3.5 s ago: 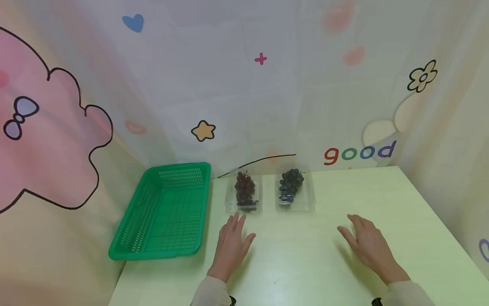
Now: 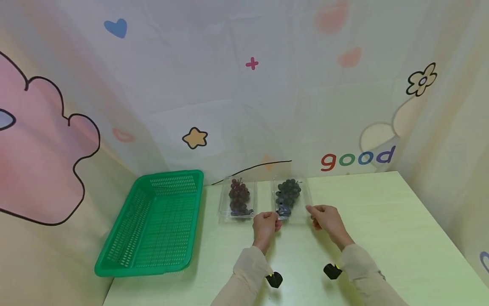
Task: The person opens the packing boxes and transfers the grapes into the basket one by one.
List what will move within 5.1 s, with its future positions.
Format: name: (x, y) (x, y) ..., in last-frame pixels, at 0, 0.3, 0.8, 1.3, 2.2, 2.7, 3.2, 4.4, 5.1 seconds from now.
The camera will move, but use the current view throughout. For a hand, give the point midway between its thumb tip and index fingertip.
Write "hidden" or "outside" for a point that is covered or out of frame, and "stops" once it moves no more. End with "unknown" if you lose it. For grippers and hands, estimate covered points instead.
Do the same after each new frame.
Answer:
clear plastic box of dark grapes: (292, 200) (291, 200) (292, 204) (294, 209) (296, 218) (297, 226) (298, 232) (302, 246) (301, 247)
left hand: (277, 209) (277, 211) (280, 217) (280, 221) (282, 233) (283, 241) (284, 247) (286, 263) (284, 264)
right hand: (306, 206) (306, 209) (307, 214) (309, 221) (312, 230) (314, 239) (316, 245) (321, 260) (321, 262)

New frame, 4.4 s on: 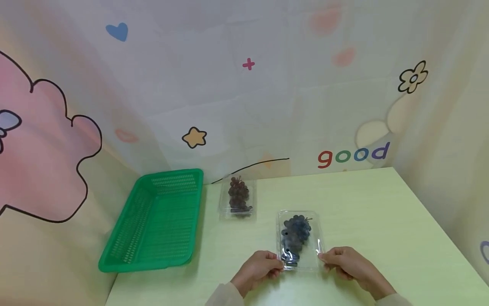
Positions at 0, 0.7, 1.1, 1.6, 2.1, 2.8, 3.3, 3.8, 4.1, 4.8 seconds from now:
left hand: (284, 257) (283, 258) (283, 258) (285, 260) (289, 264) (294, 267) (295, 267) (284, 256) (276, 251) (265, 238)
right hand: (319, 254) (318, 255) (318, 255) (318, 254) (320, 249) (318, 241) (318, 237) (318, 236) (318, 235) (318, 232)

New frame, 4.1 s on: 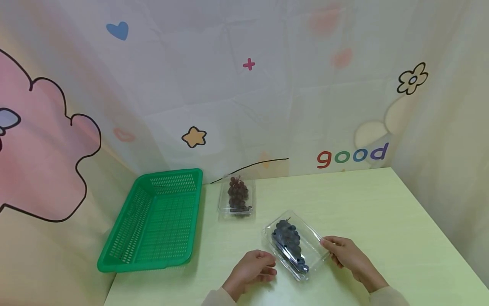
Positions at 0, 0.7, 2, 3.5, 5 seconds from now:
left hand: (276, 251) (264, 238) (268, 242) (270, 245) (271, 250)
right hand: (317, 236) (317, 232) (316, 230) (316, 226) (313, 221)

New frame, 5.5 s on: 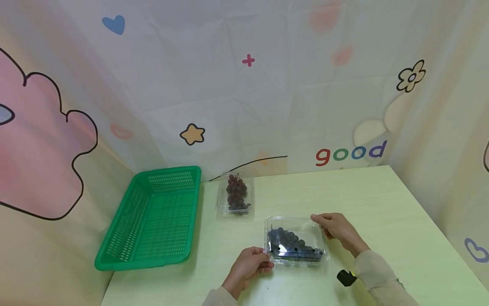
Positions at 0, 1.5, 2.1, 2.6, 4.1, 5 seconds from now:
right hand: (310, 217) (309, 215) (313, 213) (311, 217) (285, 234) (273, 243)

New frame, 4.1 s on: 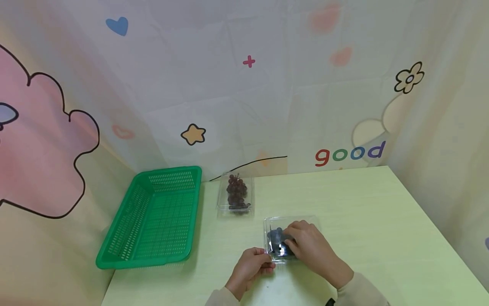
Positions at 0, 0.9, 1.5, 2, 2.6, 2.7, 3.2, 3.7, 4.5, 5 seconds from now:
right hand: (284, 233) (273, 242) (271, 247) (271, 250) (269, 252) (269, 252) (268, 252) (270, 250) (274, 252) (274, 252)

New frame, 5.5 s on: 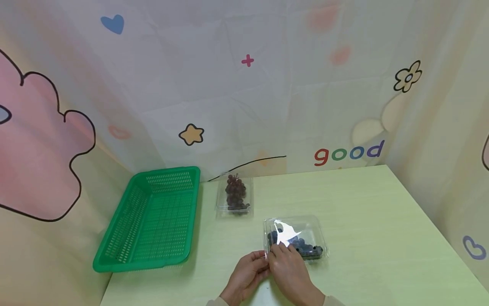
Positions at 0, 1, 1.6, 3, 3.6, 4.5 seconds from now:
right hand: (274, 252) (271, 252) (272, 247) (284, 243) (293, 242) (299, 243)

